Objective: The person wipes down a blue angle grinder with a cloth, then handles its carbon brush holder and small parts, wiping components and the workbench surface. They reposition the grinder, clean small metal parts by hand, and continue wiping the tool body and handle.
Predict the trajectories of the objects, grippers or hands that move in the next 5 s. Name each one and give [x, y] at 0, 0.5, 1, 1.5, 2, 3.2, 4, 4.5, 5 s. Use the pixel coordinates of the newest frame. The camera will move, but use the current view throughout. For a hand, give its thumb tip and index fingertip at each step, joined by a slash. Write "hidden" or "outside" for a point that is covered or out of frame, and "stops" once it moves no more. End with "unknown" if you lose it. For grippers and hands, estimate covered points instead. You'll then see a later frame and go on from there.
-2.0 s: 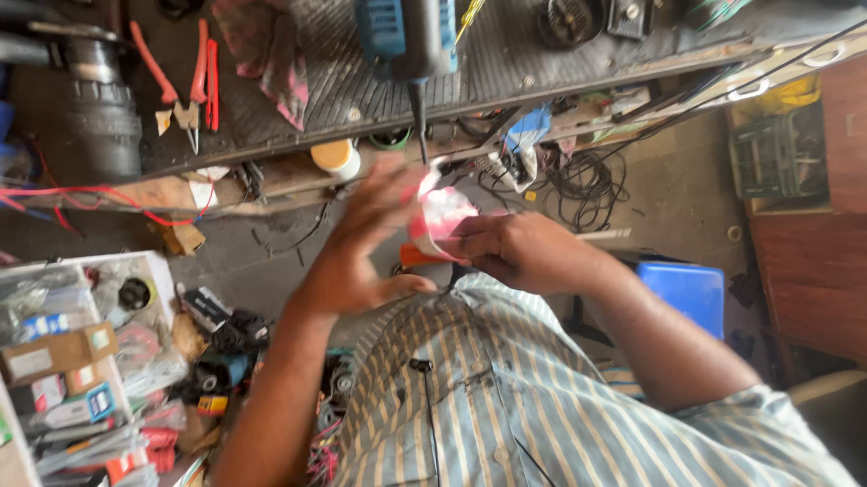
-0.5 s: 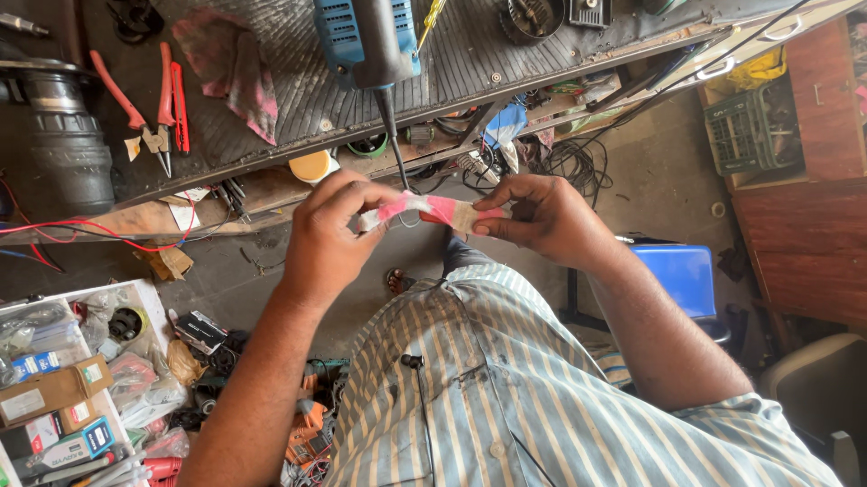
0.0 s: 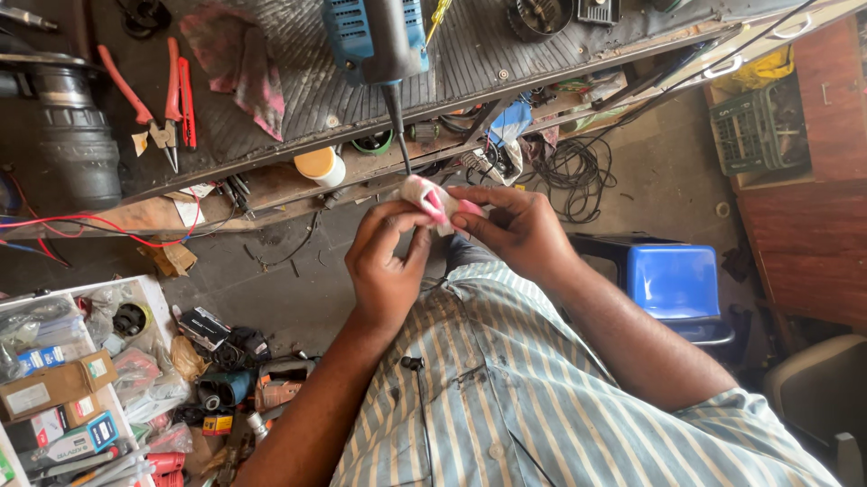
pink and white striped cloth: [433, 203] [438, 192] [441, 212] [460, 227] [452, 222] [435, 235] [452, 270] [428, 194] [464, 94]
long screwdriver: hidden hidden hidden [639, 225] [575, 236] [581, 244] hidden hidden hidden
left hand: [428, 223]/[424, 214] [446, 236]/[443, 201] [418, 255]/[429, 185] [457, 228]/[464, 220] [424, 189]/[446, 190] [448, 233]/[460, 233] [451, 340]/[457, 234] [432, 210]/[432, 219] [499, 124]/[456, 87]
right hand: [460, 225]/[454, 196] [461, 215]/[462, 203] [491, 212]/[482, 194] [500, 222]/[480, 191] [478, 253]/[471, 226] [470, 221]/[465, 189] [483, 272]/[463, 279] [464, 207]/[453, 178] [509, 116]/[483, 134]

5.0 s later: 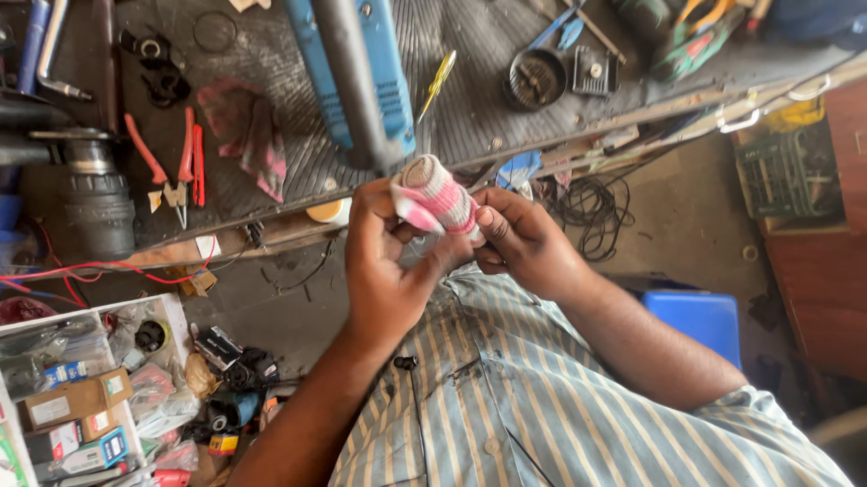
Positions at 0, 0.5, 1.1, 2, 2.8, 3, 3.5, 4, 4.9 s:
pink and white striped cloth: [436, 198] [524, 108] [520, 99] [222, 99] outside outside outside hidden outside
blue power tool with grey handle: [352, 74] [352, 74] [352, 74] [352, 74] outside [341, 6] outside outside outside
left hand: [460, 240]/[421, 200] [479, 125]/[469, 119] [508, 88]/[508, 67] [313, 106]/[274, 66] outside outside outside unknown
right hand: [484, 212]/[462, 223] [561, 141]/[546, 149] [526, 152]/[529, 117] [367, 176]/[370, 142] [373, 144]/[358, 85] [379, 143]/[358, 83] [386, 140]/[365, 83] outside outside

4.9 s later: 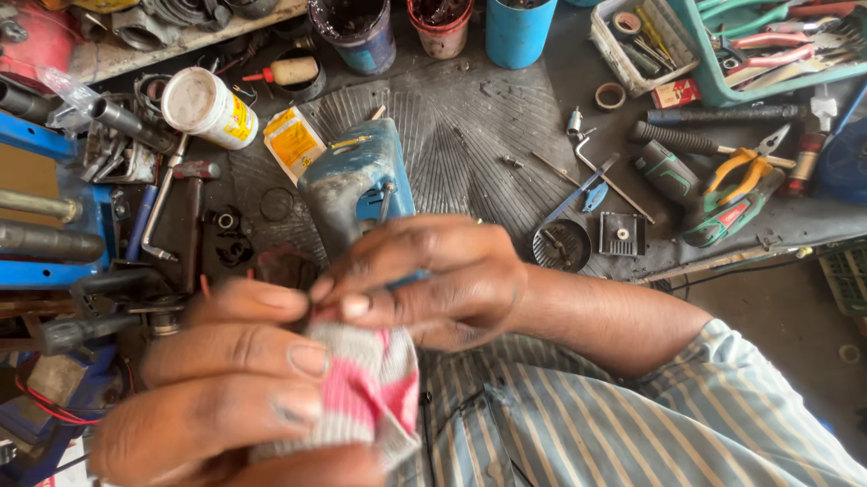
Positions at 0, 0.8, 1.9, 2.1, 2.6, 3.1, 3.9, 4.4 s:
pink and white striped cloth: [349, 392] [349, 337] [360, 335] [372, 334] [387, 323] [383, 402] hidden hidden
long screwdriver: [383, 210] [359, 270] hidden hidden [387, 295] [368, 280] [332, 254] [326, 251]
left hand: [391, 453]/[353, 468] [319, 407]/[275, 393] [399, 403]/[389, 387] [376, 428]/[373, 411] [396, 449]/[400, 428] outside/[373, 454] [505, 438]/[459, 372] [440, 407]/[446, 364]
right hand: [357, 345]/[337, 312] [354, 260]/[376, 261] [366, 321]/[345, 301] [393, 356]/[328, 308] [385, 293]/[360, 284] [467, 369]/[371, 265] [447, 275]/[426, 213] [429, 255]/[412, 201]

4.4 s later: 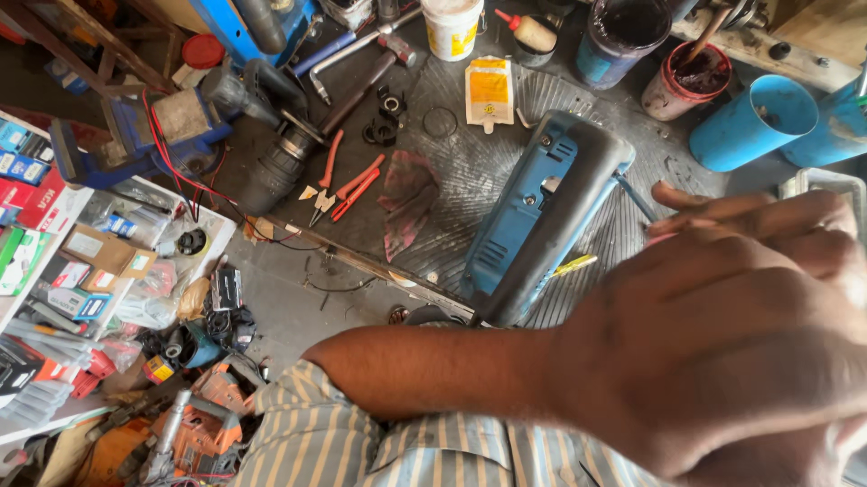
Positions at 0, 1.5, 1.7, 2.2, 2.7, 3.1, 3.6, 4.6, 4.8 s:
pink and white striped cloth: hidden [729, 358] [760, 335] [860, 262] [853, 298] [800, 294] [704, 321] outside outside
long screwdriver: [642, 206] hidden hidden hidden [700, 252] [812, 276] [747, 303] hidden hidden
left hand: [766, 395]/[833, 367] [728, 381]/[832, 367] [684, 409]/[657, 369] [865, 427]/[787, 355] [852, 472]/[800, 416] [760, 461]/[723, 403] [646, 423]/[630, 380] unknown
right hand: [699, 270]/[705, 219] [629, 232]/[637, 181] [603, 268]/[618, 209] [598, 252]/[616, 215] [594, 238]/[627, 214] [594, 238]/[633, 208] [573, 442]/[576, 429] outside outside

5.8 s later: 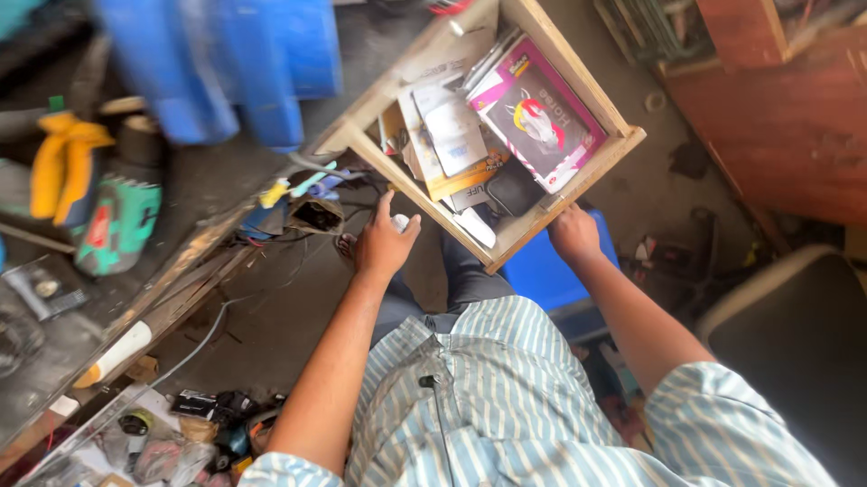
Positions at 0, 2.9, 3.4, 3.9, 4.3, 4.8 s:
pink and white striped cloth: [400, 223] [357, 282] [348, 280] [345, 274] [401, 248] [451, 240]
wooden drawer with white handle: [494, 135] [485, 155] stops
thin yellow rubber bands: hidden hidden hidden hidden [440, 233] [498, 227]
left hand: [428, 205]/[392, 169] [377, 265]/[363, 261] [370, 263]/[355, 262] [369, 248]/[356, 239] [436, 231]/[433, 219] [491, 234]/[493, 228]

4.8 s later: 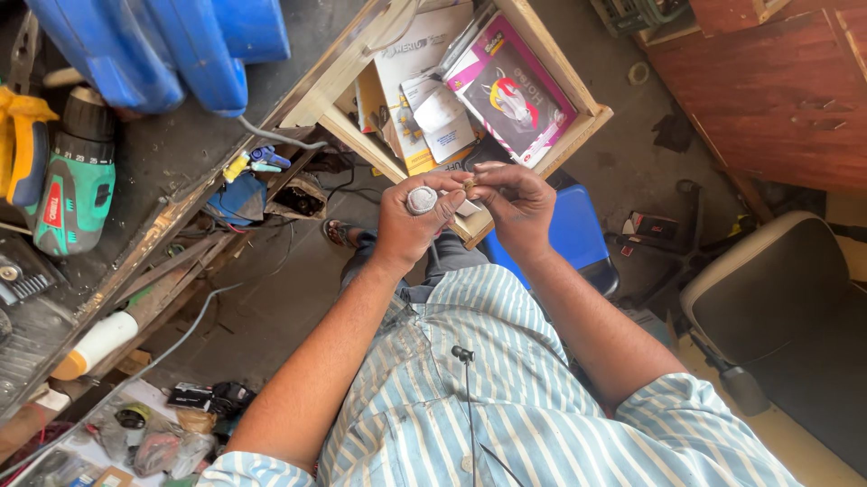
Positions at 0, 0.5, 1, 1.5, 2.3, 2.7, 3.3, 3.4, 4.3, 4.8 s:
pink and white striped cloth: [421, 200] [423, 196] [324, 209] [277, 273] [265, 273] [128, 414] [132, 459] [115, 448] outside outside
long screwdriver: [433, 250] [391, 255] [350, 260] hidden hidden hidden hidden hidden [6, 475] [47, 452]
wooden drawer with white handle: [461, 108] [461, 108] [456, 107] [454, 89] [392, 26] stops
thin yellow rubber bands: [469, 187] [467, 192] [359, 189] [307, 245] [270, 207] [122, 365] hidden hidden outside outside
left hand: [460, 192]/[462, 187] [465, 195]/[465, 191] [361, 195]/[358, 195] [307, 248]/[307, 248] [262, 223]/[271, 215] [117, 380]/[132, 361] [88, 451]/[99, 434] [44, 452]/[56, 437] outside outside
right hand: [474, 191]/[483, 181] [472, 193]/[479, 179] [497, 196]/[543, 132] [468, 157]/[514, 95] [304, 327]/[296, 252] [153, 456]/[150, 407] [141, 478]/[158, 455] [133, 478]/[151, 455] outside [24, 468]/[46, 422]

